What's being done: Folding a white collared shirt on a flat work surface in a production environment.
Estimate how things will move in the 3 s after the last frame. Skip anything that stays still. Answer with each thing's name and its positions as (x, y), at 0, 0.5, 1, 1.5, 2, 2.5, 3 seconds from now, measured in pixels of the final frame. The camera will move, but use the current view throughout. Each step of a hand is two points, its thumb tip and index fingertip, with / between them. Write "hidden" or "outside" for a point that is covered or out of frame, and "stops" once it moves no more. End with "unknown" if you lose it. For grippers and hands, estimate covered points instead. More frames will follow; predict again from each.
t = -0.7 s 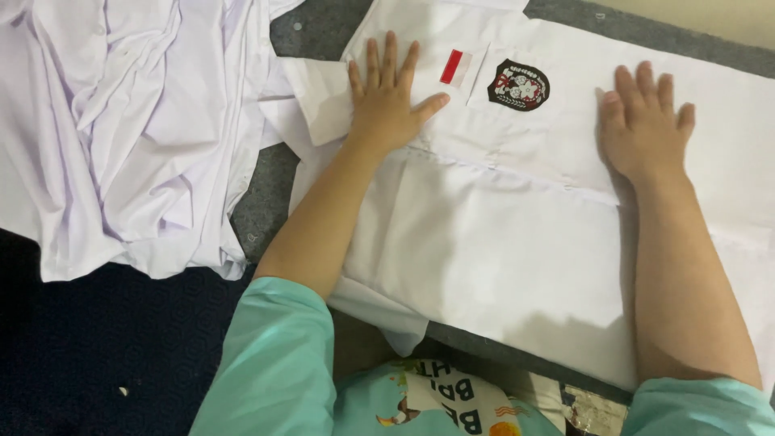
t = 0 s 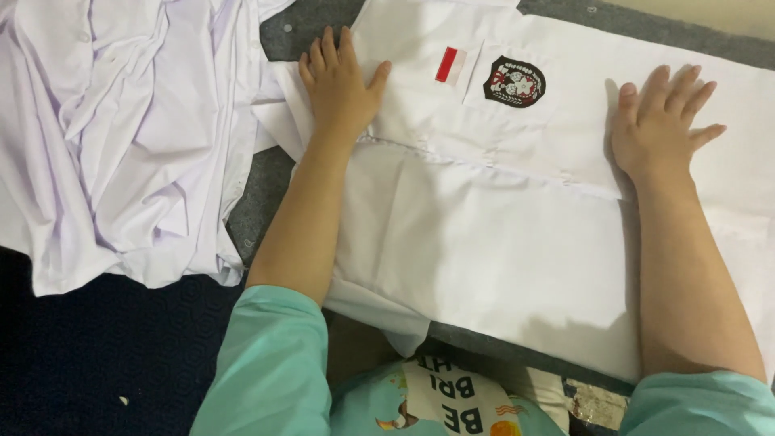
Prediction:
left hand: (385, 65)/(343, 31) (389, 67)/(343, 30) (356, 52)/(339, 47) (355, 52)/(337, 43) (352, 52)/(333, 41) (336, 48)/(328, 50) (337, 47)/(326, 52)
right hand: (631, 85)/(667, 68) (641, 90)/(670, 65) outside (768, 179)/(764, 223) (774, 177)/(771, 228) (769, 184)/(765, 241) (751, 175)/(749, 225)

